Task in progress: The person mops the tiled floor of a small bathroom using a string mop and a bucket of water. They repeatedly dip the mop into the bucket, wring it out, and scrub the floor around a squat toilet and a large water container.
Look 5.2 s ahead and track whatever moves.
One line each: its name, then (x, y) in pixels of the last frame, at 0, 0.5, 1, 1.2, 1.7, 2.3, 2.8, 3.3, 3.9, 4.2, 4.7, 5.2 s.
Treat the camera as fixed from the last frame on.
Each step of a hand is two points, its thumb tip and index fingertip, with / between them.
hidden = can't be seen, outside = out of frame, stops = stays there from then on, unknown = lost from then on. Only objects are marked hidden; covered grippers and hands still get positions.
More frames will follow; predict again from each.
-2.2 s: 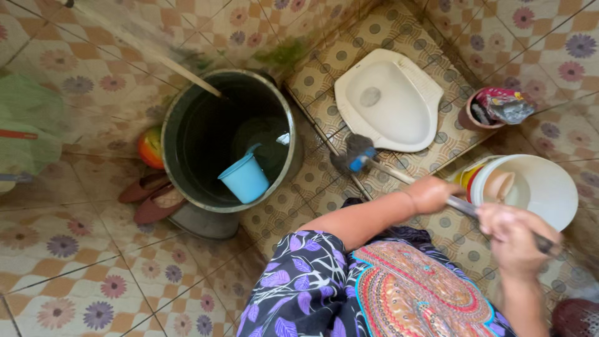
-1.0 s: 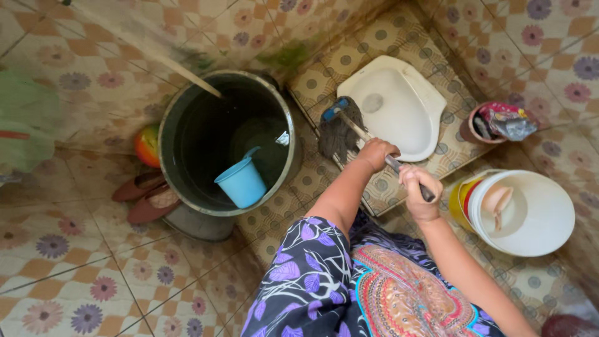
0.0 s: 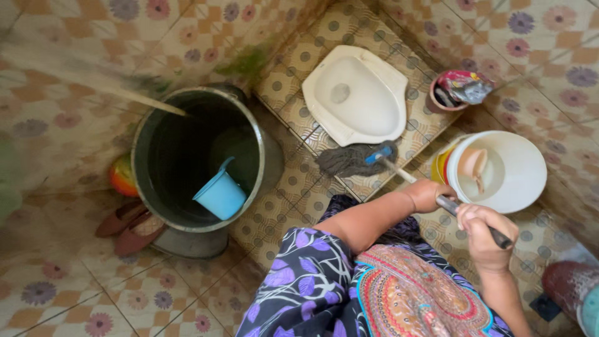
string mop with blue clamp: (401, 173) (328, 171) (370, 187) (390, 198) (319, 148) (282, 116) (351, 159) (366, 181) (273, 124) (253, 102) (273, 114) (275, 115)
left hand: (449, 201)/(453, 198) (374, 186)/(382, 182) (442, 211)/(457, 199) (468, 234)/(487, 223) (365, 162)/(367, 157) (320, 130)/(326, 120) (402, 176)/(411, 171) (413, 199)/(422, 197) (340, 137)/(345, 127) (304, 118)/(307, 106) (311, 137)/(313, 131) (311, 142)/(311, 134)
right hand: (472, 216)/(470, 224) (405, 190)/(402, 198) (502, 243)/(513, 245) (525, 278)/(555, 271) (382, 183)/(375, 185) (311, 114)/(312, 128) (419, 171)/(413, 185) (443, 205)/(444, 222) (364, 168)/(368, 186) (302, 136)/(302, 145) (295, 143)/(299, 151) (291, 152)/(294, 156)

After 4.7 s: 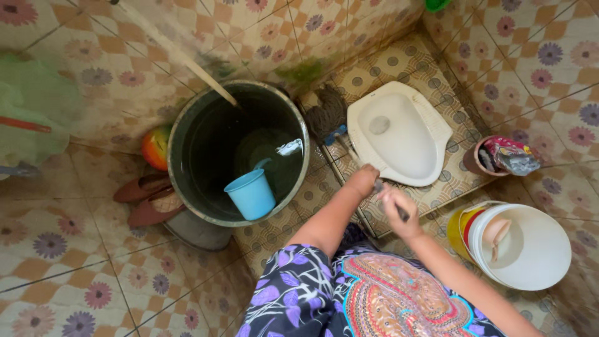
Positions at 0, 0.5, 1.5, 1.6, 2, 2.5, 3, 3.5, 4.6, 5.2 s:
string mop with blue clamp: (353, 155) (358, 158) (327, 134) (327, 132) (347, 175) (330, 135) (338, 158) (318, 124) (320, 158) (384, 244)
left hand: (374, 183)/(377, 178) (377, 189)/(378, 181) (340, 176)/(351, 155) (344, 176)/(349, 154) (377, 221)/(378, 204) (352, 179)/(353, 153) (373, 211)/(375, 184) (351, 179)/(340, 156) (348, 200)/(347, 176) (428, 282)/(428, 274)
right hand: (387, 197)/(387, 205) (382, 205)/(382, 209) (358, 178)/(355, 162) (356, 178)/(354, 164) (385, 234)/(386, 216) (359, 172)/(358, 161) (382, 200)/(378, 183) (344, 147)/(343, 136) (350, 199)/(355, 182) (444, 305)/(439, 280)

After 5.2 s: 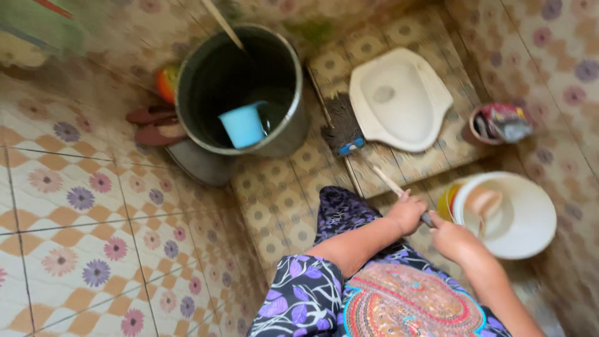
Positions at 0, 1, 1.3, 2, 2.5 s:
string mop with blue clamp: (384, 178) (364, 178) (341, 139) (369, 191) (357, 173)
left hand: (421, 219)/(422, 212) (375, 226)/(382, 207) (340, 210)/(342, 193) (392, 228)/(398, 216) (371, 227)/(377, 212)
right hand: (433, 231)/(431, 211) (393, 225)/(396, 212) (364, 167)/(366, 157) (416, 266)/(418, 249) (389, 221)/(393, 211)

